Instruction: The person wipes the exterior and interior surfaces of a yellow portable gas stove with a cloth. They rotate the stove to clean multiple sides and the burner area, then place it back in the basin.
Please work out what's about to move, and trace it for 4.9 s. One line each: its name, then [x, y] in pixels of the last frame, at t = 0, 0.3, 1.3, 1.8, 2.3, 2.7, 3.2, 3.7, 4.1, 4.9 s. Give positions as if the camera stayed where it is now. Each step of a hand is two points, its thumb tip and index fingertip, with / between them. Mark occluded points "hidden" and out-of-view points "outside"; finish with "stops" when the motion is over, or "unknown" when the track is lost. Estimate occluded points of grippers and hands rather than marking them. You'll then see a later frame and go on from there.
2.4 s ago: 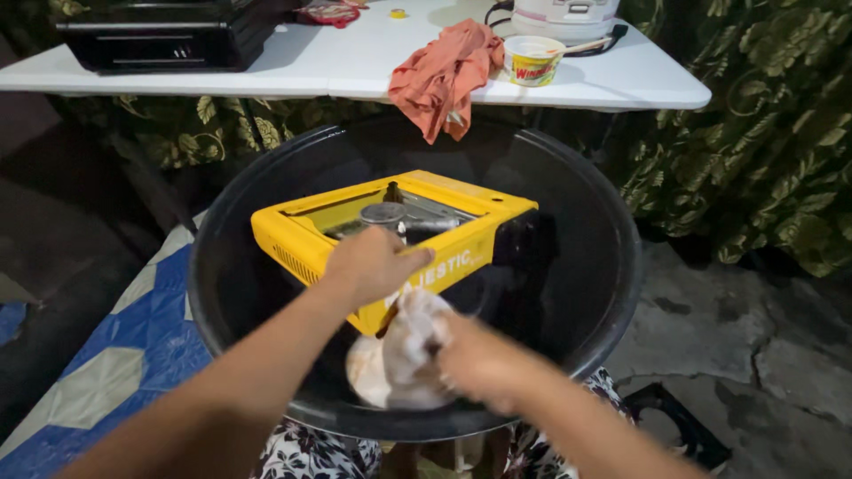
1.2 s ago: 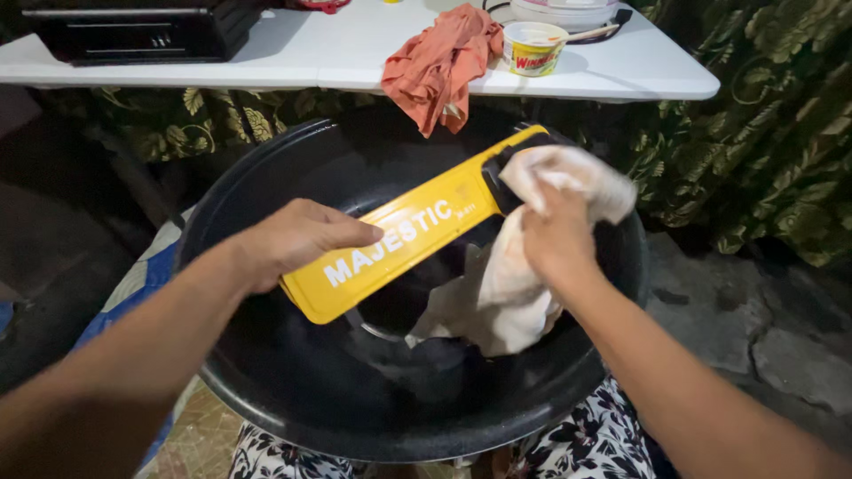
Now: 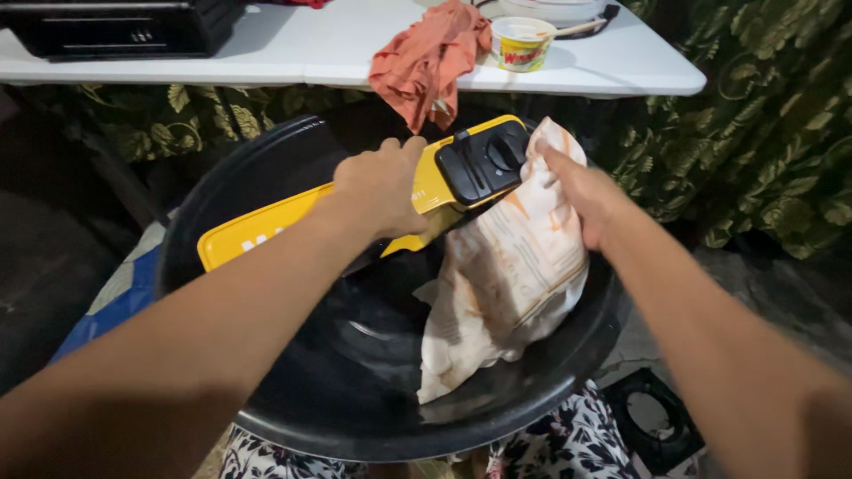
yellow portable gas stove: [399, 213] [411, 217] [398, 215] [392, 215] [385, 219] [381, 211] [383, 208] [382, 207] [378, 209] [379, 215]
stained white cloth: [509, 266] [535, 260] [554, 213] [554, 194] [545, 189] [538, 252] [527, 239] [481, 232] [466, 234] [528, 244]
left hand: [426, 235]/[412, 149] [432, 221]/[424, 149] [414, 229]/[414, 157] [407, 230]/[414, 159] [401, 228]/[408, 152] [402, 216]/[407, 138] [396, 207]/[401, 134] [396, 198]/[404, 134] [401, 203]/[397, 137] [405, 212]/[404, 148]
right hand: [546, 136]/[533, 166] [514, 135]/[565, 125] [498, 127]/[496, 111] [496, 130]/[492, 107] [487, 125]/[485, 101] [545, 158]/[549, 160] [539, 157]/[539, 155] [502, 171]/[519, 146] [497, 173]/[509, 139] [580, 142]/[581, 145]

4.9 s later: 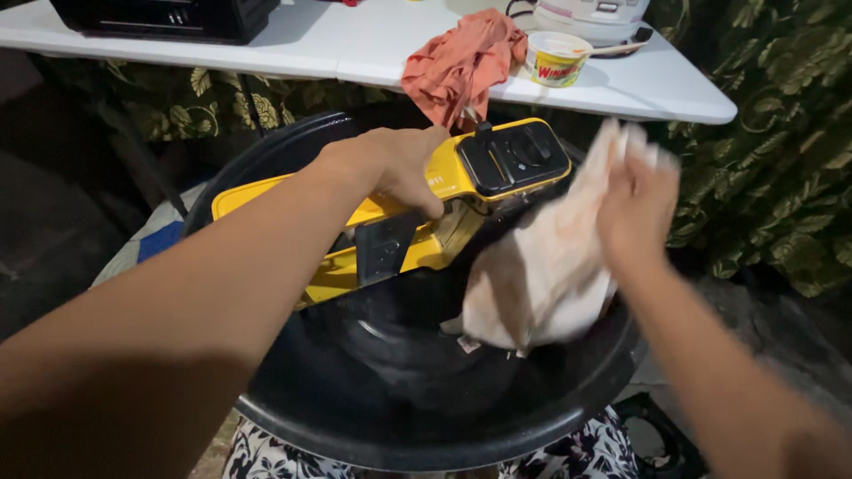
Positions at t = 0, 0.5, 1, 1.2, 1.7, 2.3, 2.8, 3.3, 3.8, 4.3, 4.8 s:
stained white cloth: [549, 259] [529, 263] [511, 280] [496, 278] [500, 295] [511, 367] [506, 311] [540, 353] [512, 273] [570, 203] [540, 242]
left hand: [432, 218]/[434, 153] [436, 219]/[437, 152] [441, 221]/[440, 154] [442, 223]/[443, 151] [436, 225]/[446, 157] [432, 227]/[435, 161] [437, 224]/[422, 173] [434, 221]/[418, 179] [431, 222]/[422, 166] [435, 231]/[429, 166] [427, 219]/[423, 161]
right hand: [611, 162]/[611, 164] [551, 193]/[566, 184] [490, 176]/[482, 165] [486, 163]/[475, 159] [474, 199]/[453, 176] [527, 276]/[525, 256] [496, 202]/[489, 194] [544, 254]/[551, 251] [539, 208]/[529, 192] [529, 124]/[507, 111] [578, 155]/[568, 145]

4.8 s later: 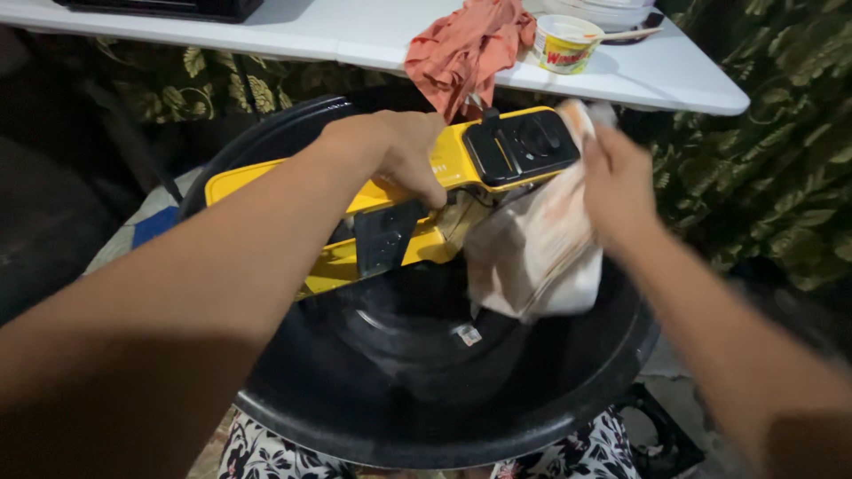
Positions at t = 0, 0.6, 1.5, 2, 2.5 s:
stained white cloth: [543, 233] [441, 280] [465, 268] [458, 270] [552, 255]
right hand: [585, 145]/[575, 135] [472, 227]/[474, 195] [507, 211]/[509, 194] [523, 205]/[517, 194] [578, 142]/[567, 148]

